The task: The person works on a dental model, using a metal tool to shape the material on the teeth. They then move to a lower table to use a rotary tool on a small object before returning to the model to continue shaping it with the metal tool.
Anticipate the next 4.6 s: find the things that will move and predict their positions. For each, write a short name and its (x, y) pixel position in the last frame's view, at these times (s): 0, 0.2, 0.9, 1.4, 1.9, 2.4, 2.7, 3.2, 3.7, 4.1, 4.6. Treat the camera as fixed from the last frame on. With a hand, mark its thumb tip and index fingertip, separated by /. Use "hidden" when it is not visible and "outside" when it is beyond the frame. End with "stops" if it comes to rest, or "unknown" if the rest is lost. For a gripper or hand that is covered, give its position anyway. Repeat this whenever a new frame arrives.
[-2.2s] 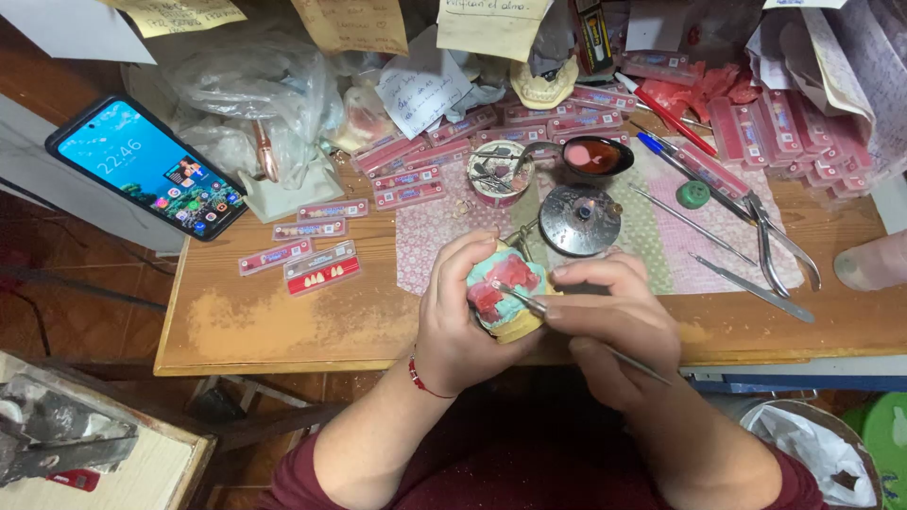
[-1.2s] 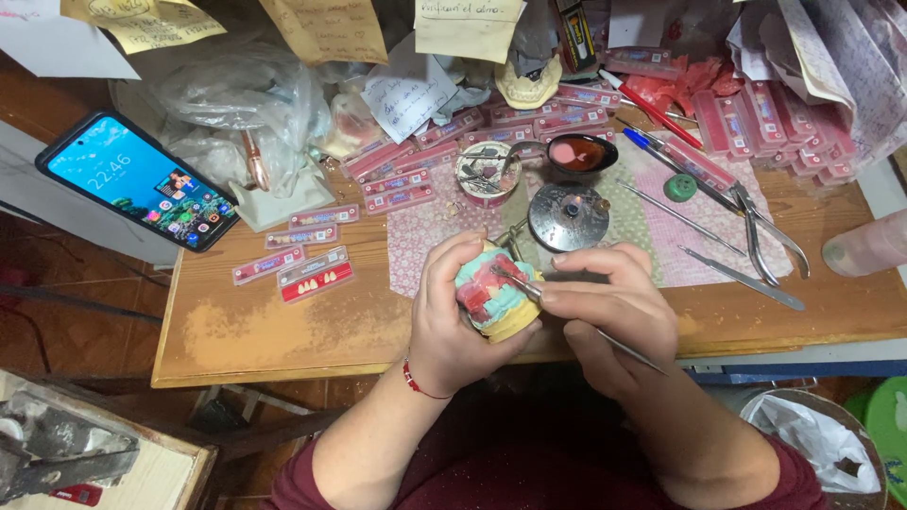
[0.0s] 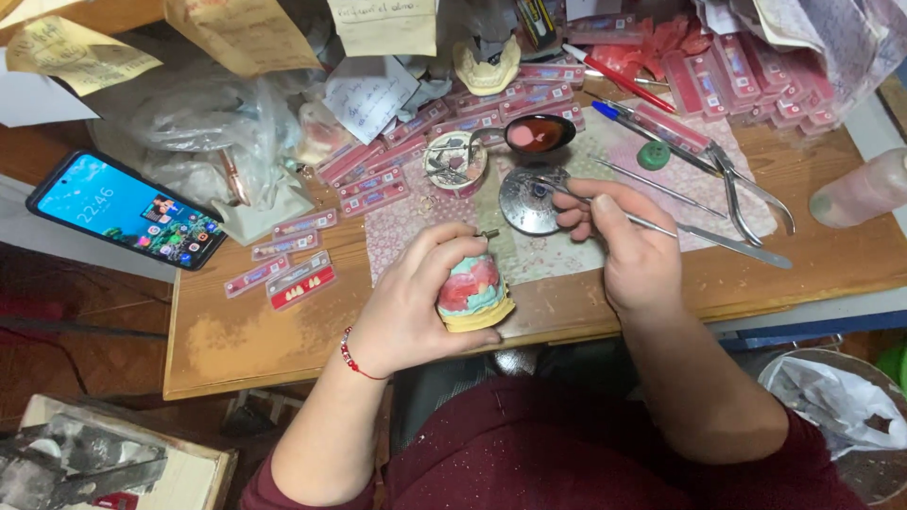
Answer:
hinged dental model with pink wax: (472, 290) (473, 293) (457, 279) (455, 278) (455, 283) stops
metal wax carving tool: (609, 207) (610, 211) (608, 212) (584, 258) (544, 313) (539, 311) (538, 311) (530, 323) (517, 329) (522, 327) (541, 294)
left hand: (494, 343)/(482, 245) (493, 367)/(482, 248) (434, 278)/(437, 221) (459, 284)/(443, 221) (449, 268)/(444, 222) stops
right hand: (601, 197)/(576, 185) (603, 200)/(577, 188) (599, 202)/(575, 192) (545, 246)/(547, 241) (494, 292)/(516, 290) (489, 291)/(514, 294) (485, 292)/(512, 293) (480, 298)/(493, 303) (472, 290)/(494, 298) (474, 291)/(487, 309) (491, 273)/(512, 276)

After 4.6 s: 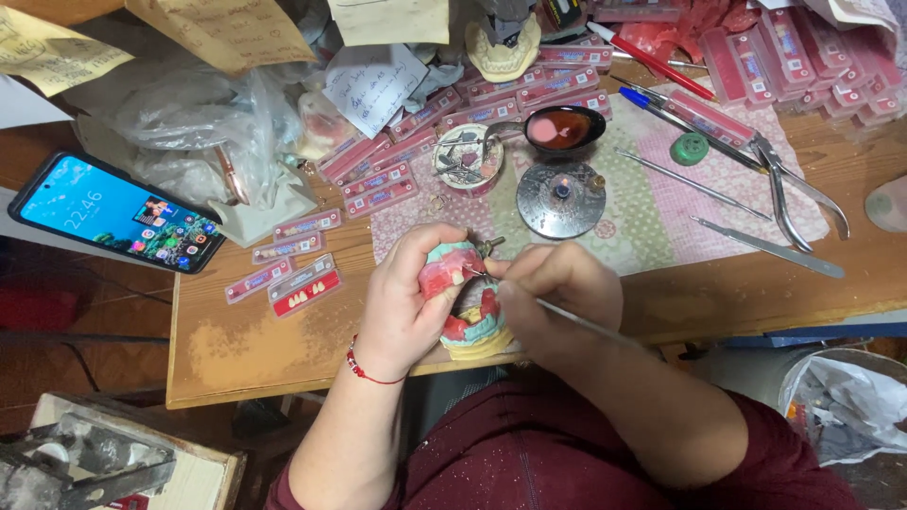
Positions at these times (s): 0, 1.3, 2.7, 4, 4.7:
hinged dental model with pink wax: (463, 297) (457, 295) (449, 303) (445, 298) (452, 295)
metal wax carving tool: (558, 312) (515, 352) (519, 278) (569, 247) (622, 114)
right hand: (504, 287)/(527, 291) (474, 307)/(496, 323) (474, 286)/(496, 258) (517, 239)/(547, 217) (578, 108)/(600, 81)

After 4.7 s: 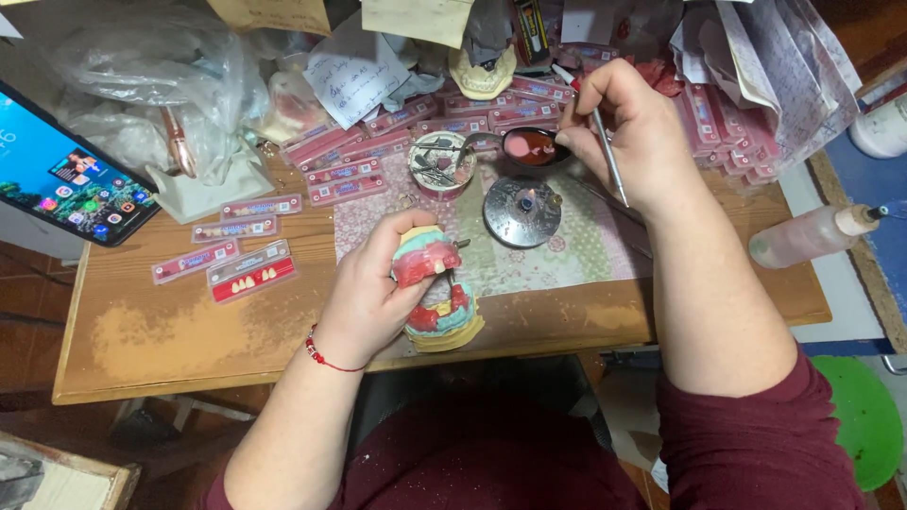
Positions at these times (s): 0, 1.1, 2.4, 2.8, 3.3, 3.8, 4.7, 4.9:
hinged dental model with pink wax: (435, 288) (425, 280) (424, 281) (427, 280) (429, 280) (429, 283) (438, 268) (438, 268)
metal wax carving tool: (604, 142) (606, 243) (587, 256) (591, 253) (593, 253) (607, 240) stops
left hand: (439, 270)/(427, 221) (434, 264)/(424, 221) (434, 260)/(418, 221) (432, 262)/(420, 221) (431, 262)/(420, 221) (433, 266)/(420, 223) (237, 282)/(242, 261) (264, 278)/(269, 275)
right hand: (564, 131)/(588, 110) (588, 238)/(592, 225) (557, 246)/(549, 238) (542, 244)/(556, 234) (552, 247)/(564, 239) (556, 139)/(555, 125) (276, 370)/(282, 308) (281, 359)/(302, 303)

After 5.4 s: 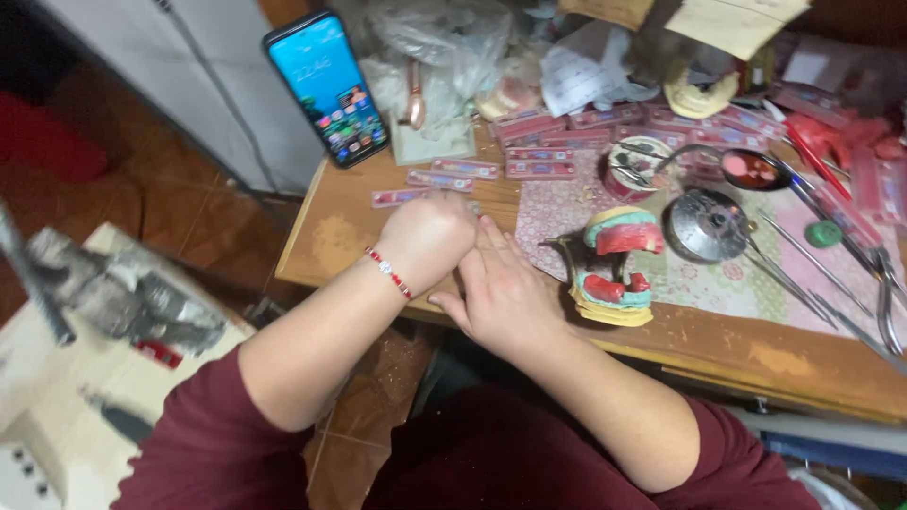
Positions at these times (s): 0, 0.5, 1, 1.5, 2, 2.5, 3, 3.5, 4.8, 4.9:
small artificial tooth: hidden hidden (356, 464) hidden hidden hidden (276, 472) (251, 490) (258, 495) (259, 496)
dark rotary tool handpiece with pink bit: (120, 421) (120, 421) (120, 421) (120, 421) (140, 401) (214, 475) (260, 471) (230, 493) (247, 500) (248, 499)
left hand: (456, 233)/(453, 226) (436, 359)/(428, 348) (339, 495)/(337, 480) (194, 465)/(189, 464) (112, 463)/(114, 451) (185, 468)/(180, 461) (273, 488)/(252, 485) (257, 489)/(238, 491) (264, 498)/(248, 502) (264, 499)/(249, 502)
right hand: (437, 300)/(463, 235) (463, 334)/(455, 355) (375, 448)/(375, 461) (255, 463)/(235, 458) (189, 395)/(192, 368) (251, 452)/(252, 455) (294, 465)/(299, 465) (285, 467)/(278, 447) (288, 501)/(314, 467) (289, 500)/(314, 465)

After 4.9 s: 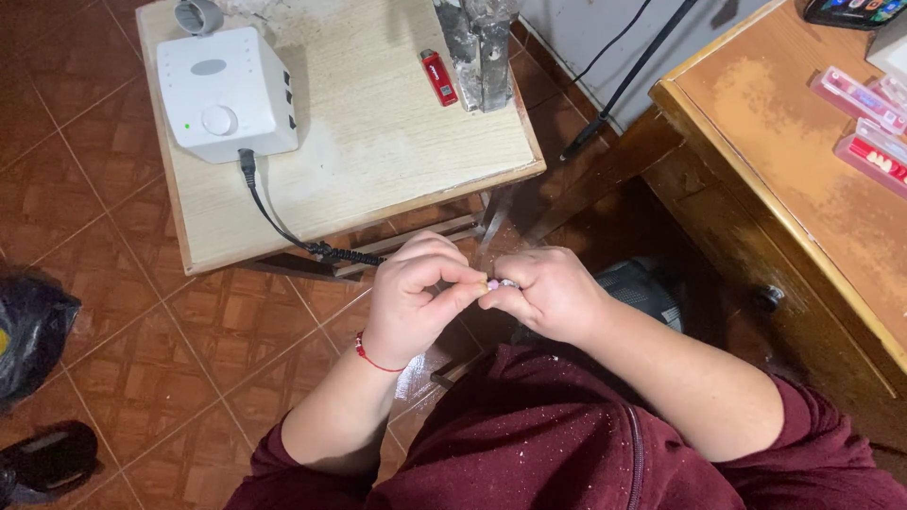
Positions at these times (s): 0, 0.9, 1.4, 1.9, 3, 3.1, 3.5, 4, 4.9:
right hand: (480, 304)/(511, 291) (479, 298)/(509, 285) (478, 298)/(493, 300) (482, 307)/(503, 294) stops

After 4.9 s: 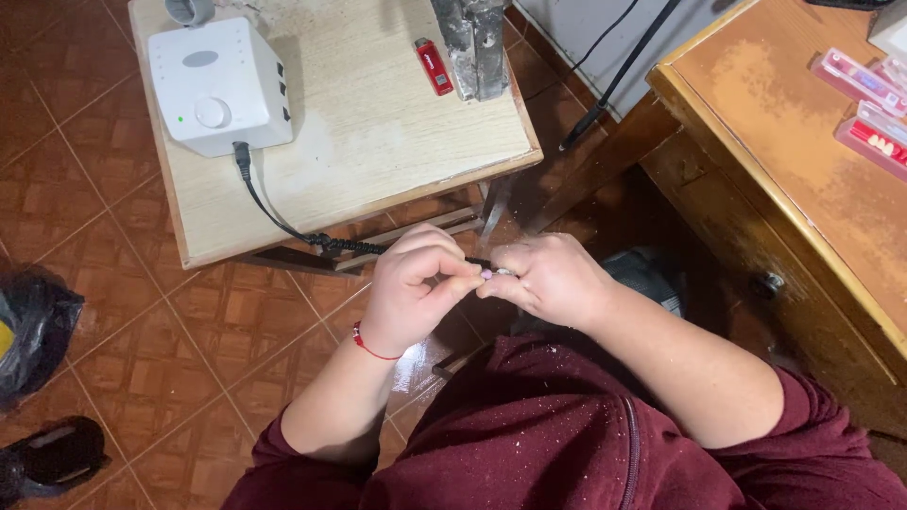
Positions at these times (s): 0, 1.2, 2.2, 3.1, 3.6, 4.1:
small artificial tooth: (479, 275) (506, 281) (493, 267) (499, 260) (496, 277) (488, 288)
dark rotary tool handpiece with pink bit: (510, 273) (546, 264) (540, 260) (541, 267) (539, 274) (543, 279)
left hand: (476, 277)/(466, 273) (497, 302)/(498, 285) (490, 270)/(483, 259) (493, 271)/(494, 252) (495, 282)/(484, 272) (487, 296)/(476, 287)
right hand: (480, 293)/(504, 282) (519, 280)/(515, 273) (498, 261)/(501, 268) (506, 263)/(504, 269) (503, 274)/(505, 280) (497, 291)/(500, 295)

